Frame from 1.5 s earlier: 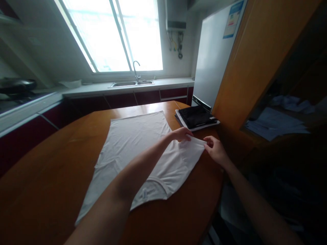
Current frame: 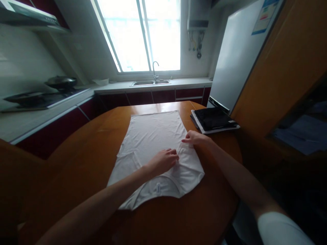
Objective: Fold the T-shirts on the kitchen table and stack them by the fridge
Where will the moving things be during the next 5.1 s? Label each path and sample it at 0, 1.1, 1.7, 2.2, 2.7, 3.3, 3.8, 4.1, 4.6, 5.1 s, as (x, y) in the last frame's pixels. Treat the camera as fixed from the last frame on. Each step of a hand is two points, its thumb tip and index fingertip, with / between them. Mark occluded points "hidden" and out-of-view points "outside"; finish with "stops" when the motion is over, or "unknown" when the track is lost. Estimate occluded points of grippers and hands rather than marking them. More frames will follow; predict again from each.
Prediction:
left hand: (175, 163)/(177, 164) (203, 180)/(205, 172) (206, 194)/(207, 178) (208, 198)/(210, 184) (210, 201)/(208, 178) (210, 200)/(207, 178) (179, 165)/(182, 166) (172, 160)/(174, 162) (180, 156)/(183, 155) (178, 154)/(178, 145)
right hand: (181, 142)/(189, 144) (182, 139)/(182, 140) (182, 139)/(182, 140) (183, 138)/(182, 141) (182, 140)/(182, 139) (179, 142)/(180, 142) (186, 132)/(185, 134) (182, 140)/(186, 143) (181, 144)/(182, 145) (187, 130)/(184, 129)

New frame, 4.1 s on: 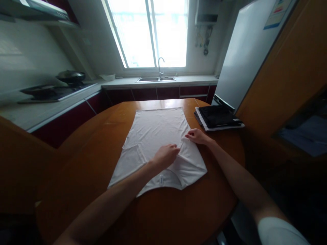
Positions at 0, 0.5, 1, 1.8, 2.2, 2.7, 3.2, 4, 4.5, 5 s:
left hand: (175, 154)/(177, 156) (182, 150)/(185, 149) (180, 149)/(181, 140) (143, 153)/(140, 143) (145, 155)/(142, 145) (145, 156)/(145, 146) unknown
right hand: (185, 136)/(189, 139) (184, 140)/(185, 140) (191, 126)/(187, 125) (178, 141)/(183, 132) (177, 142)/(180, 134) (175, 145)/(176, 136) (174, 145)/(176, 137) (185, 149)/(182, 149) (196, 183)/(193, 184) (205, 175)/(196, 174)

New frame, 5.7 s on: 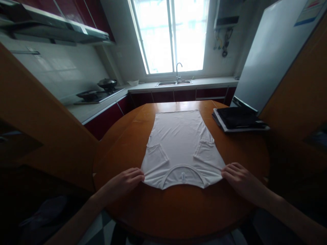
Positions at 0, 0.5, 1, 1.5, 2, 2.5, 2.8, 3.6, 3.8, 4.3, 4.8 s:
white T-shirt: (180, 142) (179, 148) (178, 144) (178, 138) (178, 137) (178, 136) (178, 136) (177, 135) (177, 135) (177, 140) (178, 151)
right hand: (226, 177)/(224, 181) (224, 167)/(225, 170) (209, 144)/(209, 146) (203, 130)/(203, 131) (204, 130)/(204, 130) (203, 129)/(203, 129) (203, 128)/(202, 128) (190, 140)/(190, 134) (199, 144)/(196, 140) (214, 158)/(211, 161) (200, 141)/(200, 143)

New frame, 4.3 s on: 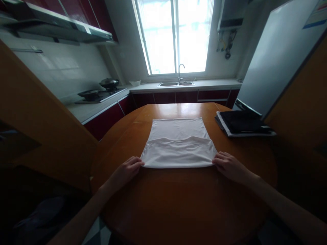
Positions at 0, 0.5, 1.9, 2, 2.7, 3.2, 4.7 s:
white T-shirt: (178, 144) (179, 154) stops
left hand: (140, 165)/(146, 166) (152, 148)/(152, 148) (170, 162)/(170, 149) (170, 162)/(170, 149) (165, 156)/(163, 145) (167, 156)/(167, 143) (158, 169)/(166, 158)
right hand: (217, 163)/(215, 166) (203, 145)/(202, 147) (187, 156)/(190, 145) (187, 156)/(191, 145) (198, 146)/(202, 139) (195, 146)/(197, 136) (196, 169)/(189, 155)

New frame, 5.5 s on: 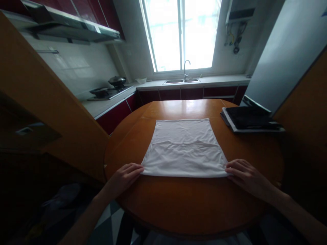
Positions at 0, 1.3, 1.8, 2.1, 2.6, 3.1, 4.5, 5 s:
white T-shirt: (183, 148) (182, 143) (183, 144) (183, 144) (183, 144) (182, 141) stops
left hand: (139, 174)/(145, 172) (151, 128)/(152, 129) (157, 128)/(158, 127) (175, 138)/(175, 132) (154, 132)/(153, 132) (154, 128)/(153, 129) (173, 135)/(173, 129) (173, 135)/(174, 129)
right hand: (230, 176)/(225, 174) (210, 125)/(210, 127) (208, 123)/(207, 124) (195, 135)/(196, 128) (208, 128)/(208, 128) (208, 126)/(209, 127) (193, 134)/(194, 127) (192, 134)/(193, 126)

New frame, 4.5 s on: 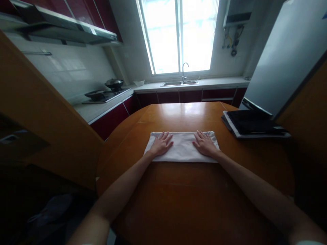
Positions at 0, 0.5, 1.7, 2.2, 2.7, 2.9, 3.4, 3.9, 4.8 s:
white T-shirt: (182, 147) (182, 147) (182, 147) (179, 147) (178, 147) (179, 147) (190, 146) (194, 145) (200, 143)
left hand: (172, 141)/(172, 134) (172, 141)/(173, 134) (163, 136)/(162, 130) (152, 134)/(148, 131) (153, 134)/(152, 131) (157, 132)/(154, 126) (174, 143)/(173, 131) (172, 140)/(173, 138) (209, 165)/(214, 156)
right hand: (194, 140)/(195, 132) (193, 140)/(194, 131) (203, 135)/(206, 130) (203, 135)/(206, 130) (200, 133)/(200, 127) (179, 139)/(177, 141) (171, 139)/(172, 138) (191, 132)/(191, 130) (206, 135)/(207, 134)

